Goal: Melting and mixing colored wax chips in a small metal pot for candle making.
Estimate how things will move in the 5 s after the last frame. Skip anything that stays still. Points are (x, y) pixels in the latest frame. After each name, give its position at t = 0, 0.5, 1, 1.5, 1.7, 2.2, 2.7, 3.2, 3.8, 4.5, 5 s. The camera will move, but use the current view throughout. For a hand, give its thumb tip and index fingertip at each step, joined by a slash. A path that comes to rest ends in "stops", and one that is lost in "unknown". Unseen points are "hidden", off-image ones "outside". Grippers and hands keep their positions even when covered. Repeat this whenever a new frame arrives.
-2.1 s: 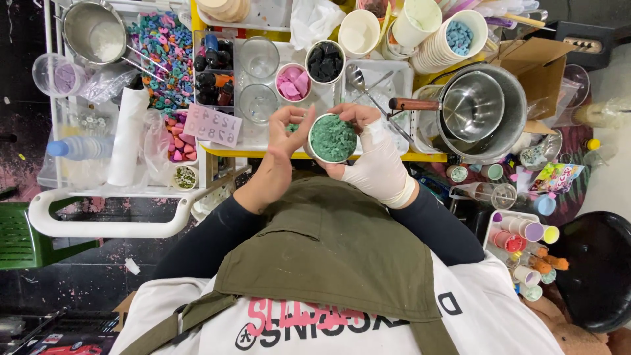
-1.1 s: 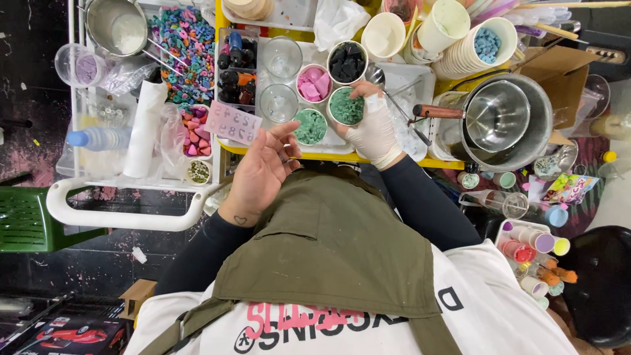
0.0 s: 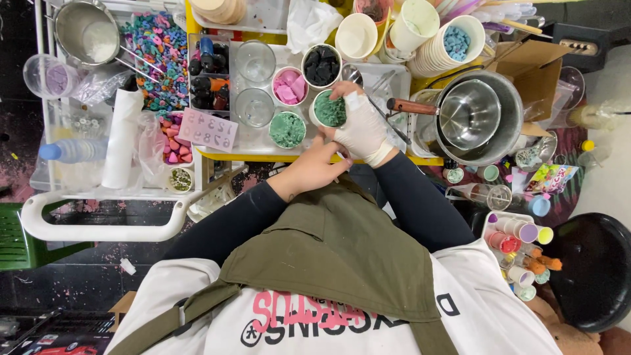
paper cup of green wax chips: (329, 109) (317, 111) (305, 114) stops
crumpled white tissue: (313, 24) (313, 24) (313, 24) (315, 28) (315, 37) (310, 30) (313, 31) (315, 31) (318, 27) (306, 27) (306, 27)
left hand: (350, 163)/(348, 157) (326, 164)/(331, 157) (296, 29)/(287, 22) (299, 21)/(300, 18) (300, 29)/(305, 27) (307, 25)/(297, 27) (309, 27)/(304, 18) (303, 20)/(314, 16) (307, 20)/(301, 21) outside (310, 106)/(307, 43)
right hand: (322, 127)/(335, 96) (312, 133)/(323, 104) (337, 156)/(348, 135) (367, 166)/(368, 155) (366, 165)/(366, 156) (358, 163)/(359, 154) stops

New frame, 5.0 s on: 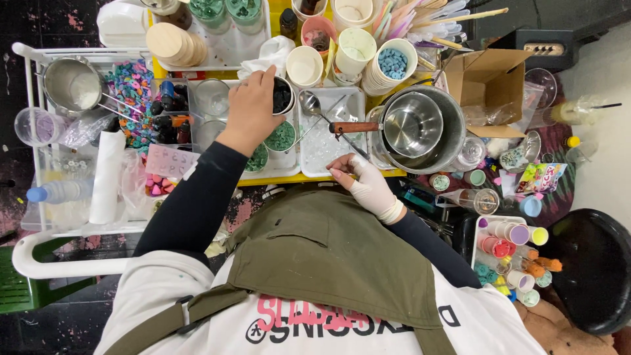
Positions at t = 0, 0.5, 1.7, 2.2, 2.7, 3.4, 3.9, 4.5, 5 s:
white paper cup for black wax chips: (279, 96) (269, 85) (466, 126) (450, 112) (463, 111) (460, 120) (415, 149) (212, 130) (217, 139)
thin metal stirring rod: (317, 123) (317, 123) (317, 123) (317, 123) (317, 123) (317, 123) (317, 123) (317, 123) (311, 103)
left hand: (283, 126)/(271, 69) (278, 104)/(262, 55) (445, 161)/(454, 94) (417, 131)/(411, 83) (401, 118)/(392, 90) (382, 122)/(376, 89) (400, 116)/(414, 105) (175, 116)/(214, 103) (179, 127)/(214, 117)
right hand: (334, 173)/(334, 168) (333, 180)/(332, 174) (456, 152)/(480, 109) (439, 138)/(450, 93) (446, 136)/(472, 89) (451, 133)/(475, 98) (388, 169)/(428, 114) (302, 148)/(301, 143) (293, 138)/(290, 117)

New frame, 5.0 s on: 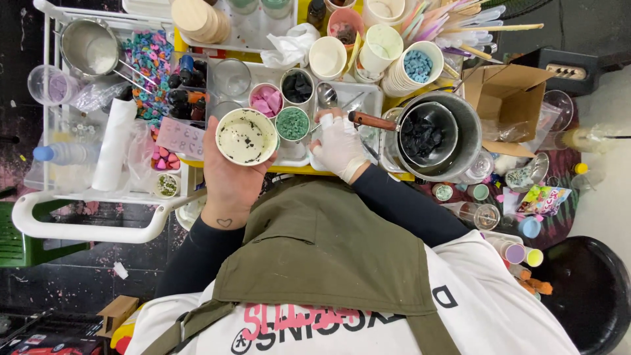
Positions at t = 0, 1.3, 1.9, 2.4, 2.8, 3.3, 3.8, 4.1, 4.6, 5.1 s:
white paper cup for black wax chips: (246, 137) (261, 134) (277, 131) (346, 140) (385, 165) (373, 154) (362, 158) (360, 162) (356, 154) (352, 152)
thin metal stirring rod: (341, 109) (344, 111) (336, 136) (456, 206) (454, 191) (429, 191) (422, 194) (426, 197) (389, 208) (383, 218)
left hand: (210, 121)/(246, 114) (226, 117)/(260, 112) (245, 111)/(273, 103) (327, 103)/(362, 101) (385, 127)/(407, 144) (364, 112)/(393, 130) (358, 113)/(396, 126) (360, 115)/(400, 129) (352, 111)/(387, 119) (335, 110)/(371, 114)
right hand: (316, 142)/(317, 120) (314, 141)/(316, 128) (347, 163)/(339, 160) (578, 299)/(529, 254) (558, 276)/(512, 232) (489, 263)/(477, 227) (461, 263)/(456, 229) (475, 267)/(456, 232) (428, 278)/(426, 239) (407, 292)/(416, 258)

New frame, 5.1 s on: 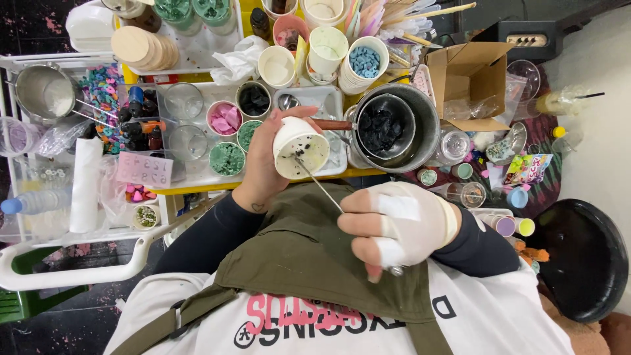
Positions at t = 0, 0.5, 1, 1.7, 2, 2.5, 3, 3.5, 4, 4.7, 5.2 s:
white paper cup for black wax chips: (301, 150) (303, 144) (321, 141) (329, 138) (349, 136) (402, 109) (406, 103) (411, 101) (412, 105) (404, 99) (406, 99)
thin metal stirring rod: (342, 210) (360, 198) (378, 184) (375, 181) (395, 180) (452, 150) (444, 149) (451, 158) (456, 152) (452, 152) (452, 138)
left hand: (274, 111)/(314, 109) (275, 108)/(313, 103) (296, 99)/(336, 103) (302, 101)/(336, 97) (321, 100)/(354, 96) (387, 73)/(416, 85) (413, 47)/(418, 93) (420, 43)/(424, 90) (421, 49)/(425, 94) (403, 41)/(415, 83) (407, 39)/(421, 83)
right hand: (362, 279)/(361, 243) (387, 269)/(387, 225) (410, 244)/(402, 206) (372, 247)/(390, 212) (402, 239)/(412, 209) (477, 203)/(458, 181) (478, 187)/(454, 174) (470, 197)/(458, 183) (466, 186)/(456, 175) (469, 186)/(456, 174) (470, 169)/(455, 159)

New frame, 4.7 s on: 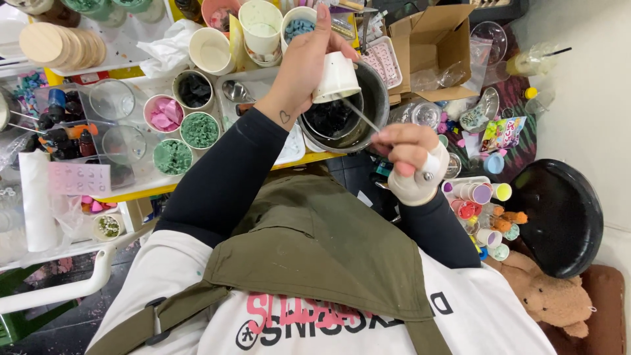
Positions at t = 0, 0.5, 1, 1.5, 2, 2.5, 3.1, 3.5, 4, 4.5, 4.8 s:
white paper cup for black wax chips: (335, 78) (339, 77) (343, 74) (337, 72) (334, 71) (337, 74) (313, 58) (278, 77) (241, 70) (264, 6) outside
thin metal stirring rod: (379, 131) (376, 116) (382, 116) (379, 120) (375, 117) (385, 121) (405, 139) (378, 141) (384, 123) stops
left hand: (319, 13)/(346, 59) (324, 10)/(353, 57) (329, 6)/(356, 52) (316, 4)/(349, 46) (312, 7)/(345, 46) (321, 5)/(352, 52) (264, 1)/(316, 21) (238, 45)/(288, 47) (178, 63)/(247, 53) (278, 37)/outside (286, 28)/outside
right hand: (394, 167)/(389, 154) (393, 149)/(386, 138) (395, 148)/(392, 138) (390, 147)/(389, 139) (391, 148)/(383, 137) (420, 155)/(400, 143) (454, 166)/(427, 155) (390, 146)/(387, 151) (395, 138)/(391, 141) (395, 133)/(388, 140) (391, 133)/(388, 140)

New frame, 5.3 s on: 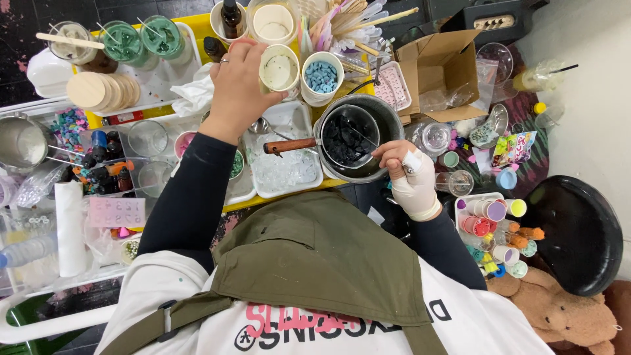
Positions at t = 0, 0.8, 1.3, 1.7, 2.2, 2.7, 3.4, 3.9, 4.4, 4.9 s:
white paper cup for black wax chips: (279, 68) (265, 61) stops
thin metal stirring rod: (377, 147) (373, 150) (362, 136) (354, 129) (360, 135) (364, 143) (343, 139) (348, 130) (351, 130) (356, 125)
small metal pot with wooden handle: (350, 136) (342, 134) (338, 133) (336, 132) (337, 133) (337, 137) (333, 135) stops
left hand: (284, 98)/(265, 46) (300, 153)/(288, 142) (296, 146)/(284, 146) (293, 144)/(290, 138) (292, 143)/(289, 138) (293, 144)/(288, 138) stops
right hand: (386, 159)/(383, 164) (377, 150)/(382, 155) (382, 140)/(370, 137) (372, 137)/(365, 140) (376, 130)/(370, 136) (378, 140)/(375, 144) (359, 148)/(355, 150) (359, 138)/(358, 141) (374, 135)/(361, 138) (383, 133)/(372, 141)

